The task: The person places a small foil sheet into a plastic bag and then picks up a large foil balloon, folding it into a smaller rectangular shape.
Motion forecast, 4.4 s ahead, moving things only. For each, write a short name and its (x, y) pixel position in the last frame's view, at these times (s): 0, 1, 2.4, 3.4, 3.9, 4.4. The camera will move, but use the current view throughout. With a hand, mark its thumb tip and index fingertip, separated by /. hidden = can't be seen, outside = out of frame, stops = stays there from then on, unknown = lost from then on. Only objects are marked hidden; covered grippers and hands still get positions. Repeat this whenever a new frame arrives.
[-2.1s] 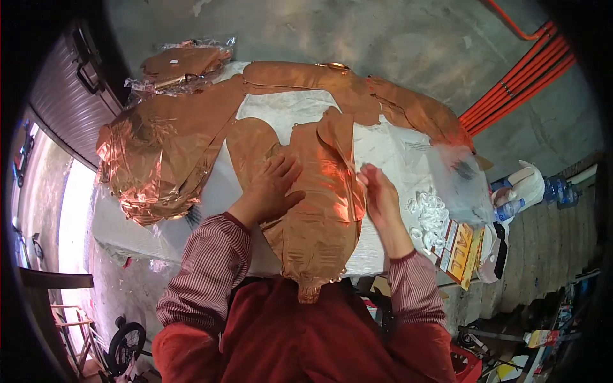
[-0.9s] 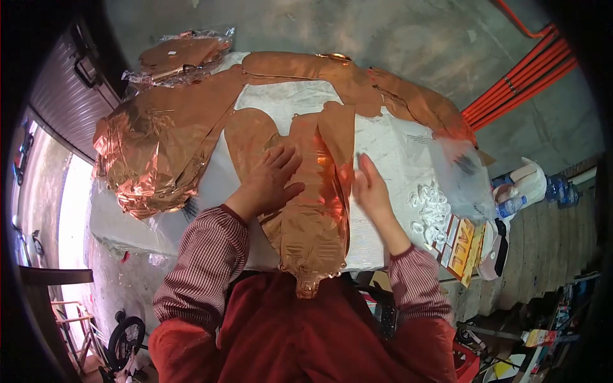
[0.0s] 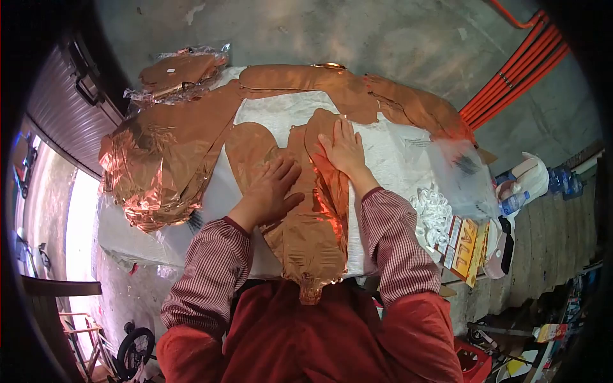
left hand: (301, 197)/(298, 167) (300, 197)/(297, 166) (300, 197)/(297, 166) (301, 197)/(298, 166) (302, 196)/(298, 167) (287, 197)/(285, 171)
right hand: (320, 136)/(340, 119) (350, 220)/(349, 193) (328, 195)/(345, 169) (339, 204)/(350, 175) (325, 169)/(342, 147) (320, 163)/(341, 141)

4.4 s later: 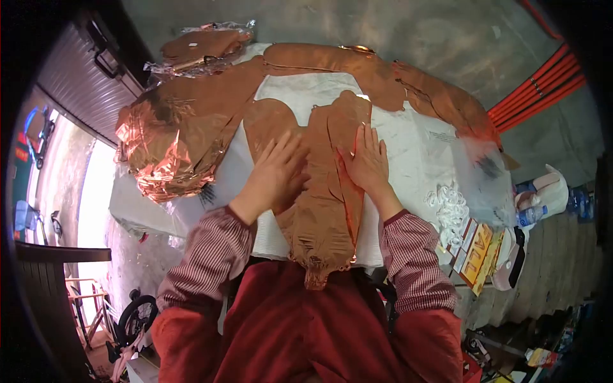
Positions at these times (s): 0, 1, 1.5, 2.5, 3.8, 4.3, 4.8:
copper foil balloon: (319, 180) (327, 181) (329, 182) (312, 180) (316, 180) (326, 181) (331, 181)
left hand: (302, 178)/(303, 150) (316, 172)/(311, 139) (312, 175)/(297, 151) (276, 165)/(261, 158) (271, 150)/(262, 146) (323, 160)/(321, 139) (307, 219)/(308, 208)
right hand: (340, 146)/(364, 125) (340, 146)/(363, 126) (341, 148)/(364, 126) (339, 146)/(363, 126) (339, 145)/(363, 125) (340, 148)/(363, 124) (342, 156)/(352, 131)

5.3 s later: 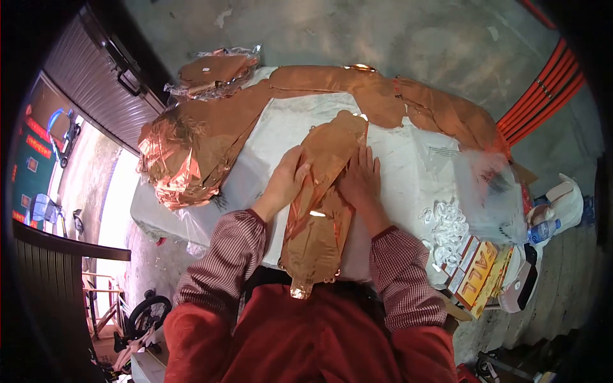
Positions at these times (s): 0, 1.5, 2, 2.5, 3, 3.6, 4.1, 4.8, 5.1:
left hand: (308, 169)/(305, 151) (331, 192)/(327, 155) (329, 195)/(325, 160) (326, 195)/(324, 159) (301, 223)/(294, 208) (282, 232)/(281, 218) (283, 219)/(276, 207) (309, 207)/(302, 173) (296, 227)/(289, 204)
right hand: (338, 166)/(356, 145) (343, 167)/(355, 145) (381, 143)/(375, 137) (327, 132)/(331, 113) (324, 135)/(332, 114) (323, 136)/(333, 112) (323, 136)/(333, 113) (311, 149)/(309, 128) (308, 152)/(310, 129)

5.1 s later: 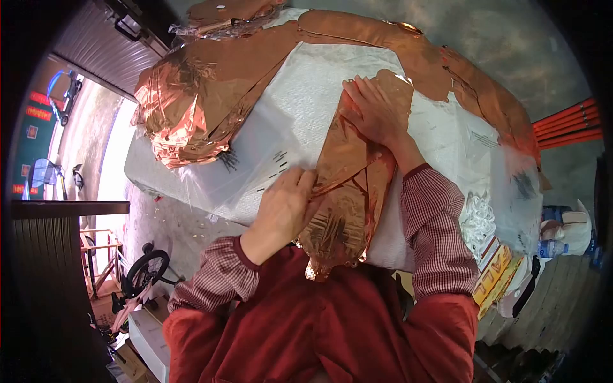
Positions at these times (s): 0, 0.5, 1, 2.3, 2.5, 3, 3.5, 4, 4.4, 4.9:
copper foil balloon: (351, 170) (353, 170) (351, 169) (355, 169) (354, 169) (360, 162) (358, 168) (356, 175) (359, 165) (359, 172)
left hand: (323, 201)/(319, 172) (308, 217)/(310, 205) (336, 153)/(344, 137) (360, 166)/(368, 130) (362, 167)/(369, 131) (363, 166)/(369, 132) (357, 176)/(362, 138) (312, 258)/(312, 213) (390, 206)/(411, 184) (349, 284)/(383, 246)
right hand: (342, 110)/(347, 83) (355, 99)/(359, 74) (355, 98)/(359, 74) (355, 98)/(361, 72) (338, 105)/(349, 69) (362, 104)/(363, 81) (358, 111)/(359, 85) stops

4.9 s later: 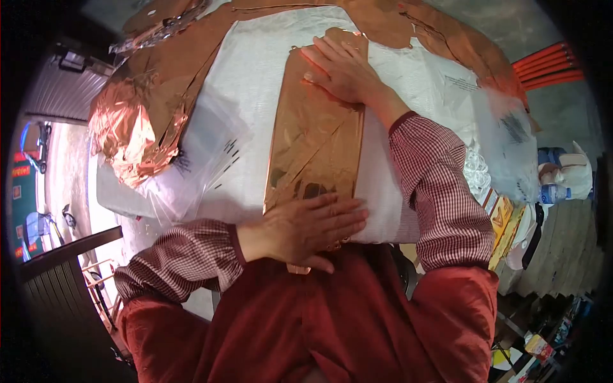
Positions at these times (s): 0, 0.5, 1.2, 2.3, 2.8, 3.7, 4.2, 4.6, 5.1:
copper foil balloon: (318, 142) (316, 145) (315, 145) (317, 139) (321, 112) (323, 83) (324, 82) (320, 83) (318, 84)
left hand: (332, 269)/(363, 220) (265, 235)/(270, 193) (290, 163)/(307, 138) (296, 158)/(307, 136) (298, 120)/(306, 115) (304, 89)/(303, 99) (301, 90)/(299, 101) (302, 94)/(303, 104) (308, 150)/(300, 105)
right hand: (308, 77)/(306, 48) (308, 74)/(306, 47) (347, 96)/(341, 55) (341, 160)/(324, 133) (343, 123)/(329, 107) (336, 115)/(342, 80) (327, 111)/(342, 74) (318, 104)/(336, 72) (317, 104)/(336, 73)

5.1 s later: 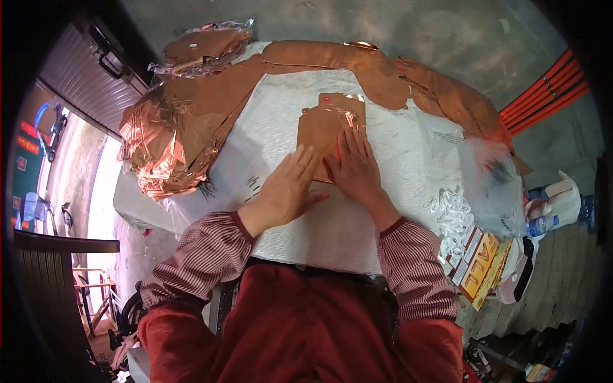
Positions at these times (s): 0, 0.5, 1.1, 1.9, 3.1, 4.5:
left hand: (317, 192)/(314, 154) (318, 162)/(305, 130) (319, 163)/(305, 131) (322, 164)/(310, 131) unknown
right hand: (327, 156)/(343, 131) (353, 140)/(361, 121) (369, 142)/(366, 146) (365, 144)/(367, 152) (363, 132)/(371, 127) (362, 130)/(361, 133)

